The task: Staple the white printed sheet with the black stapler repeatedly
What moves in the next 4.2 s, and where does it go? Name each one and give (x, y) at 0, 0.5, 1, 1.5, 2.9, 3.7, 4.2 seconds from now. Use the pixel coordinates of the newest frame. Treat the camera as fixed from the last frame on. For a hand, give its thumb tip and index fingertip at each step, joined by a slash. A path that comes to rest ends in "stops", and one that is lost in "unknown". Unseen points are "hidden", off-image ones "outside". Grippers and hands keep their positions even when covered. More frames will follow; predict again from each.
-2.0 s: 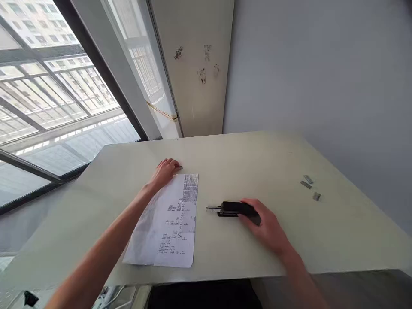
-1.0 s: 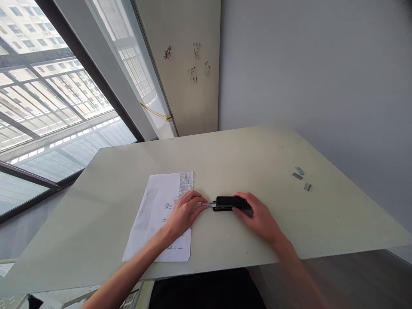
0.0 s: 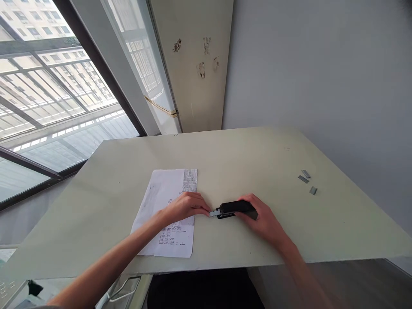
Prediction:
white printed sheet: (167, 209) (167, 209) (167, 209) (171, 211) (182, 237) stops
left hand: (212, 214)/(212, 215) (225, 209)/(217, 209) (226, 208)/(215, 209) (177, 171)/(172, 172) (197, 186)/(199, 183) (221, 250)/(228, 224) (224, 251)/(229, 224)
right hand: (239, 211)/(237, 204) (239, 211)/(238, 206) (239, 212)/(237, 205) (238, 214)/(237, 206) (240, 216)/(238, 205) (220, 191)/(217, 189) (220, 192)/(218, 190)

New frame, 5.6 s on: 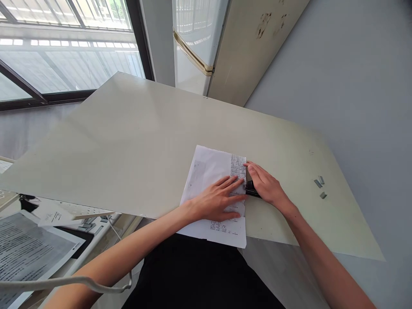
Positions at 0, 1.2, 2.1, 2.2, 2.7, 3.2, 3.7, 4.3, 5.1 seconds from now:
black stapler: (254, 190) (254, 190) (253, 190) (253, 191) (254, 191) (253, 190) (265, 191) (255, 188) (287, 199)
white printed sheet: (216, 192) hidden (217, 193) (217, 193) (217, 193) (217, 193) (217, 192) (206, 191) (227, 182)
right hand: (251, 167)/(242, 166) (252, 167)/(244, 166) (251, 168)/(243, 166) (251, 167)/(243, 166) (251, 167)/(243, 166) (250, 167)/(242, 167) (241, 170)/(238, 161) (261, 184)/(250, 178) (295, 207)/(295, 205)

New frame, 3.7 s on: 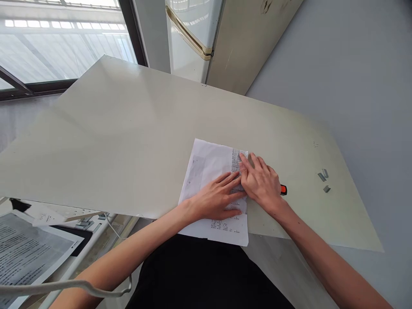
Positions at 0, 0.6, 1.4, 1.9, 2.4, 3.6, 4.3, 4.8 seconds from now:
black stapler: (267, 186) (257, 184) (289, 193) (310, 193) (278, 173) (224, 141) stops
white printed sheet: (216, 188) (205, 187) (227, 178) (282, 167) (281, 171) stops
left hand: (241, 213)/(251, 195) (231, 210)/(240, 189) (214, 182)/(225, 162) (276, 170)/(277, 155) (244, 143)/(241, 146) (187, 112)/(190, 122) (180, 108)/(189, 122) (188, 113)/(198, 122)
right hand: (242, 165)/(239, 155) (264, 179)/(252, 173) (298, 201)/(297, 199) (317, 201)/(312, 198) (288, 182)/(286, 175) (244, 137)/(234, 137) (241, 139)/(232, 139) (229, 147)/(226, 146)

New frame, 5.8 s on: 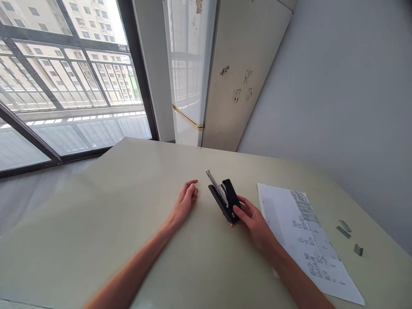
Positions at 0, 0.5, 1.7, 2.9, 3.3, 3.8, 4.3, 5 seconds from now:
left hand: (194, 183)/(198, 181) (201, 195)/(202, 178) (206, 202)/(209, 189) (206, 206)/(209, 192) (211, 209)/(214, 196) (205, 188)/(204, 204) (214, 198)/(233, 210) (224, 206)/(233, 205)
right hand: (233, 205)/(229, 197) (230, 208)/(230, 197) (230, 211)/(231, 201) (230, 210)/(232, 201) (230, 209)/(231, 200) (229, 209)/(232, 199) (218, 225)/(217, 215) (347, 246)/(352, 241)

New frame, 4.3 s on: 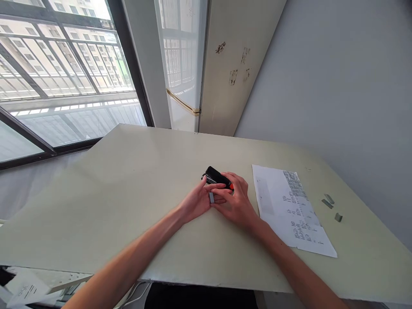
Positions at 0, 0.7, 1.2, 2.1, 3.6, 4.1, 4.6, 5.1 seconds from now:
black stapler: (216, 178) (216, 178) (216, 178) (211, 157) (200, 148) stops
white printed sheet: (286, 204) (286, 204) (286, 204) (271, 201) (195, 209) stops
single staple strip: (212, 197) hidden hidden (332, 214) (332, 214) (331, 212) hidden hidden
bunch of staple strips: (332, 207) (332, 207) (332, 207) (332, 207) (332, 207) (329, 202) (278, 178) hidden
left hand: (208, 176)/(227, 186) (218, 183)/(227, 183) (218, 183)/(224, 184) (207, 162)/(203, 150) (191, 181)/(193, 173) (193, 181)/(195, 174) (192, 181)/(195, 175) (191, 178)/(193, 177)
right hand: (213, 201)/(212, 192) (326, 213)/(331, 210) (325, 220)/(332, 208) (288, 235)/(285, 217) (262, 228)/(268, 213) (313, 202)/(340, 199) (270, 172)/(270, 173) (228, 151)/(221, 160)

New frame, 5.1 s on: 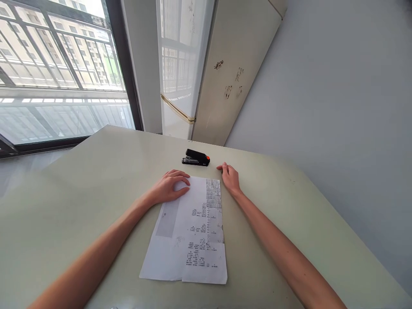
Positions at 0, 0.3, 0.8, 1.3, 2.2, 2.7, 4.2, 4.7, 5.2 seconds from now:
black stapler: (196, 158) (196, 158) (196, 158) (196, 158) (196, 158) (196, 158) (208, 157) (257, 201) (254, 203)
left hand: (188, 190)/(190, 188) (186, 184)/(188, 185) (174, 175)/(175, 175) (158, 178)/(159, 179) (159, 183)/(156, 185) (162, 182)/(159, 184) (212, 158)/(205, 153) (262, 204)/(256, 198) (241, 207)/(241, 193)
right hand: (225, 162)/(217, 170) (219, 158)/(210, 166) unknown

